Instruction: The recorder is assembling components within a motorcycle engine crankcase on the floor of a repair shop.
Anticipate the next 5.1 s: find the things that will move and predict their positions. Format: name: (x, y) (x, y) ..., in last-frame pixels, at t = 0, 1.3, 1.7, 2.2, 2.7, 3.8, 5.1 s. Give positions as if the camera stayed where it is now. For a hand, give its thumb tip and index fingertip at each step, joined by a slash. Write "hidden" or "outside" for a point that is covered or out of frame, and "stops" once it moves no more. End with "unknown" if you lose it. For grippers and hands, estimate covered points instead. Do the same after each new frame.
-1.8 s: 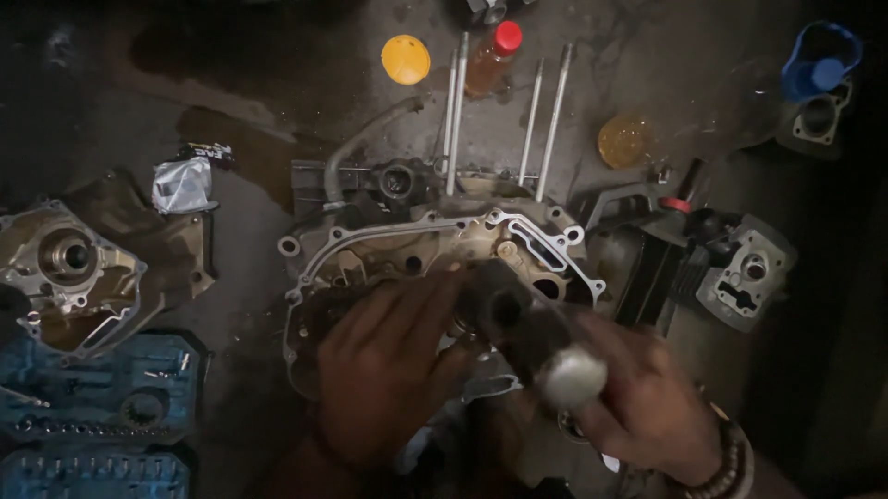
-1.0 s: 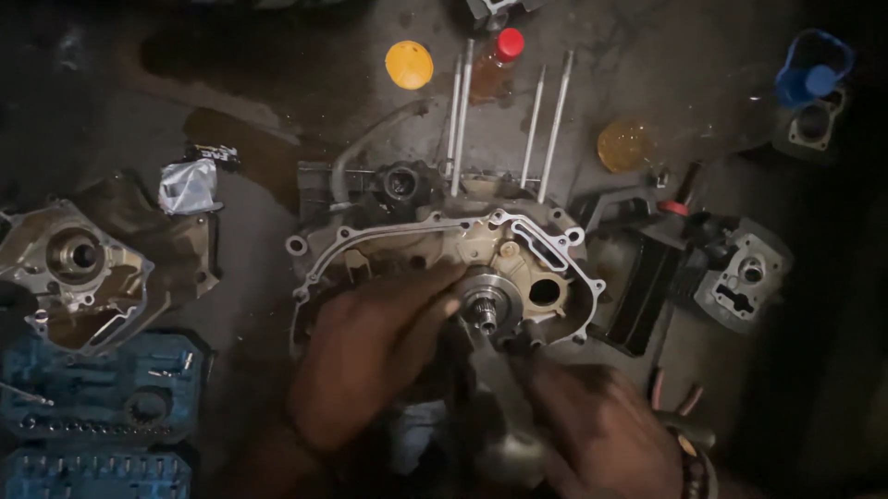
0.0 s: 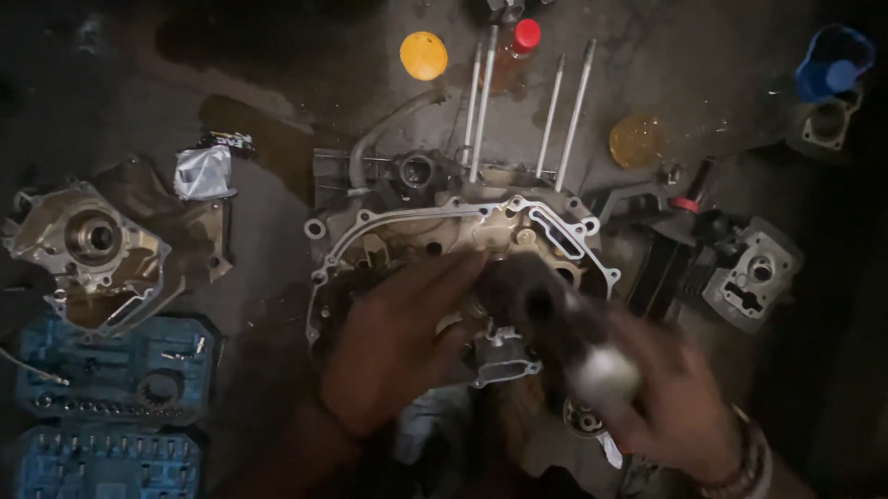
steel-headed hammer: (558, 327) (561, 330) (574, 333) (617, 329) (585, 330) (646, 334) (582, 464)
round metal rotor: hidden (492, 307) (492, 305) (502, 301) (495, 296) (513, 307) (512, 330)
left hand: (470, 328)/(480, 252) (498, 337)/(484, 259) (499, 330)/(483, 259) (481, 329)/(479, 265) (499, 333)/(481, 261) (487, 338)/(511, 264) (513, 354)/(537, 283)
right hand: (588, 385)/(576, 312) (598, 391)/(585, 315) (601, 396)/(591, 321) (620, 388)/(611, 343) (610, 388)/(590, 330) (643, 411)/(651, 350) (583, 492)/(586, 492)

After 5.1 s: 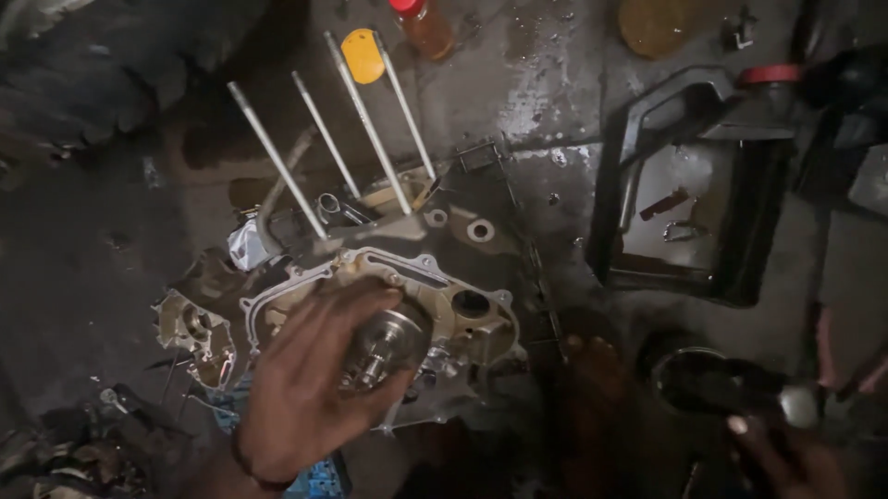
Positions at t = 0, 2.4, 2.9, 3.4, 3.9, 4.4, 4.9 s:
steel-headed hammer: (742, 399) hidden hidden hidden (775, 349) stops
round metal rotor: (384, 347) hidden (419, 312) (341, 457) (299, 423) (300, 409) (326, 392)
right hand: (747, 432)/(756, 430) (584, 321)/(603, 290) (584, 333)/(597, 331) (536, 420)/(524, 372) (451, 330)/(417, 283) (485, 300)/(459, 262) (472, 304)/(452, 265)

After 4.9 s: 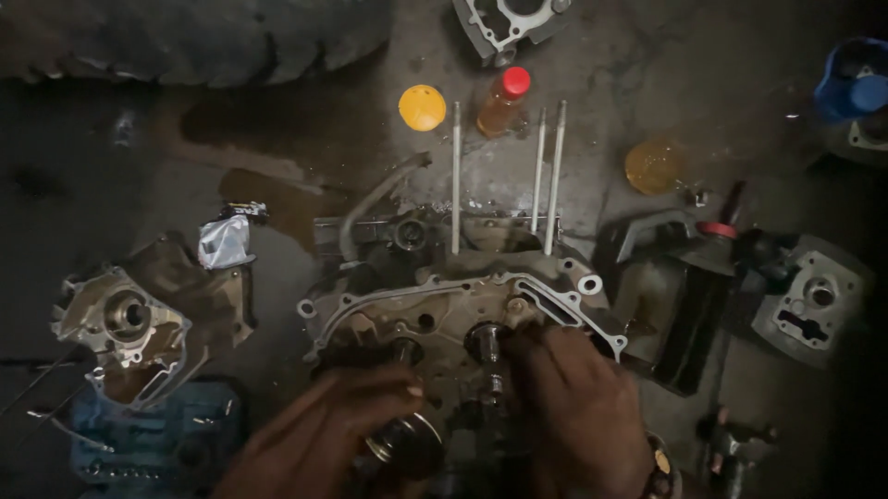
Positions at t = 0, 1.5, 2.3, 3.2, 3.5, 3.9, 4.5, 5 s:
round metal rotor: (404, 444) hidden (448, 473) (415, 472) (411, 448) (453, 416) (443, 406) (473, 401)
left hand: (415, 471)/(404, 396) (469, 442)/(466, 449) (487, 465)/(480, 449) (458, 476)/(452, 442) (450, 455)/(425, 392) (474, 444)/(464, 367) (470, 431)/(454, 351) (486, 442)/(476, 343)
right hand: (521, 374)/(515, 336) (552, 493)/(539, 475) (532, 366)/(530, 342) (524, 375)/(510, 345) (524, 381)/(505, 343) (524, 385)/(504, 342) (518, 385)/(500, 341) (535, 370)/(518, 332)

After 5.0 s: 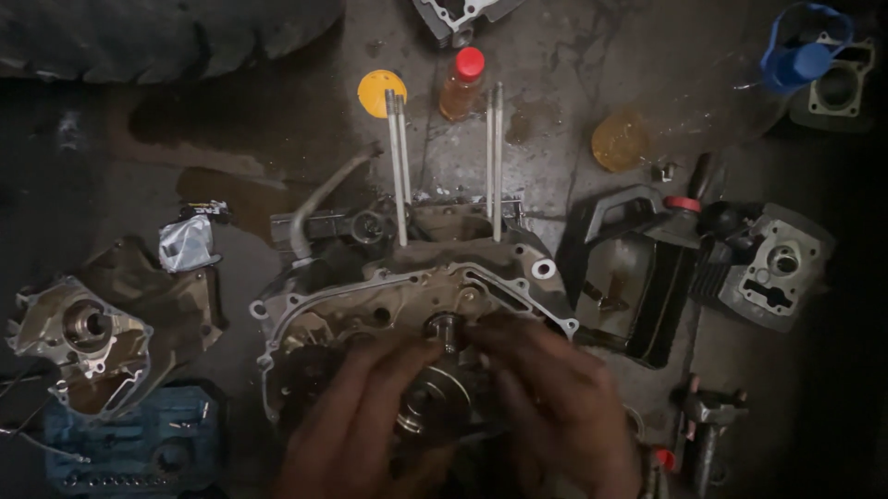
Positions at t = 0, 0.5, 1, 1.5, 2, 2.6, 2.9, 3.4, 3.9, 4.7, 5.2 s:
round metal rotor: (433, 402) (452, 392) (459, 385) (460, 378) (448, 382) (450, 377) (452, 378) (444, 383) (443, 384) (445, 379) (452, 371)
left hand: (449, 443)/(433, 342) (462, 432)/(451, 341) (448, 386)/(446, 331) (439, 394)/(445, 332) (433, 392)/(440, 333) (432, 393)/(439, 331) (447, 395)/(437, 328) (459, 399)/(423, 333) (458, 416)/(430, 336) (461, 418)/(429, 335) (461, 408)/(431, 335)
right hand: (499, 365)/(478, 328) (498, 385)/(493, 347) (491, 379)/(495, 344) (496, 372)/(493, 334) (497, 371)/(497, 334) (494, 372)/(495, 339) (490, 372)/(482, 335) (490, 367)/(470, 332) (484, 368)/(478, 340) (479, 364)/(474, 343) (487, 364)/(478, 338)

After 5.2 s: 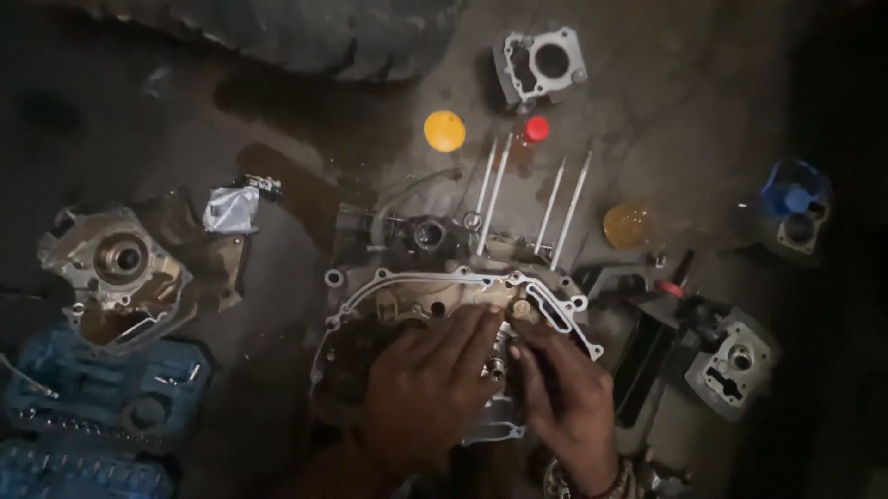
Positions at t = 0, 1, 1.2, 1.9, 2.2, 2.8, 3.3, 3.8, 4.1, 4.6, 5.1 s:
round metal rotor: (499, 352) (496, 348) (502, 351) (509, 341) (515, 353) (495, 357) (514, 368) (341, 451) (292, 484) (400, 419) (354, 412)
left hand: (497, 389)/(492, 316) (492, 376)/(491, 305) (482, 361)/(493, 303) (484, 366)/(505, 303) (478, 380)/(518, 314) (504, 388)/(498, 314) (519, 398)/(532, 343) (308, 401)/(312, 391) (269, 433)/(276, 415) (373, 431)/(383, 353) (388, 468)/(352, 351)
right hand: (524, 357)/(523, 331) (534, 359)/(533, 326) (519, 355)/(526, 320) (573, 371)/(582, 352) (582, 374)/(596, 357) (619, 436)/(617, 416) (591, 453)/(588, 427) (567, 459)/(557, 422) (554, 470)/(539, 434) (549, 443)/(557, 398) (488, 373)/(486, 337)

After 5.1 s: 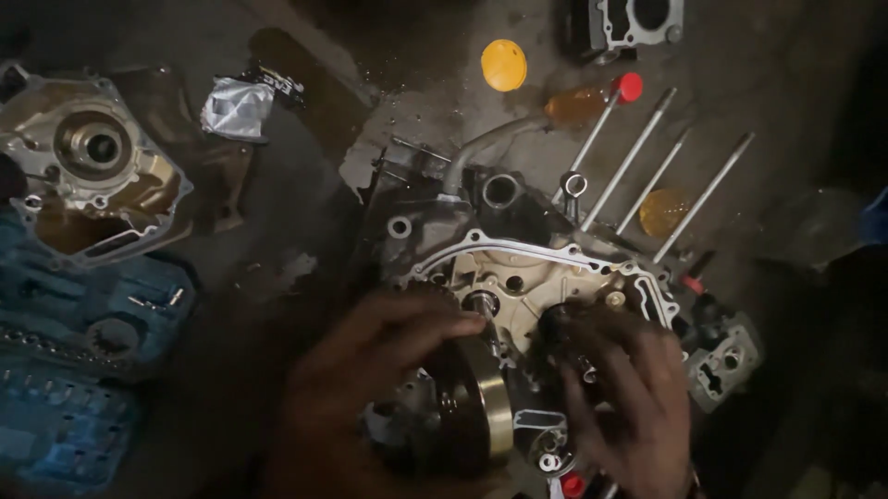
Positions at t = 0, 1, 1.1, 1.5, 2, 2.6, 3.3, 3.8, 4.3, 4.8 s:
round metal rotor: (469, 402) (463, 376) (463, 377) (471, 377) (479, 375) (480, 377) (474, 374) (477, 372) (485, 390) (516, 431)
left hand: (505, 478)/(476, 324) (488, 456)/(464, 309) (489, 455)/(466, 309) (496, 459)/(474, 310) (501, 448)/(477, 309) (507, 447)/(488, 316) (508, 441)/(480, 311) (502, 443)/(478, 309) (506, 456)/(493, 321) (493, 416)/(519, 371)
right hand: (560, 361)/(574, 324) (570, 376)/(557, 353) (572, 378)/(559, 355) (567, 369)/(567, 334) (551, 384)/(571, 308) (659, 363)/(661, 341) (608, 374)/(594, 342) (616, 372)/(598, 340) (620, 366)/(600, 344) (621, 388)/(620, 353)

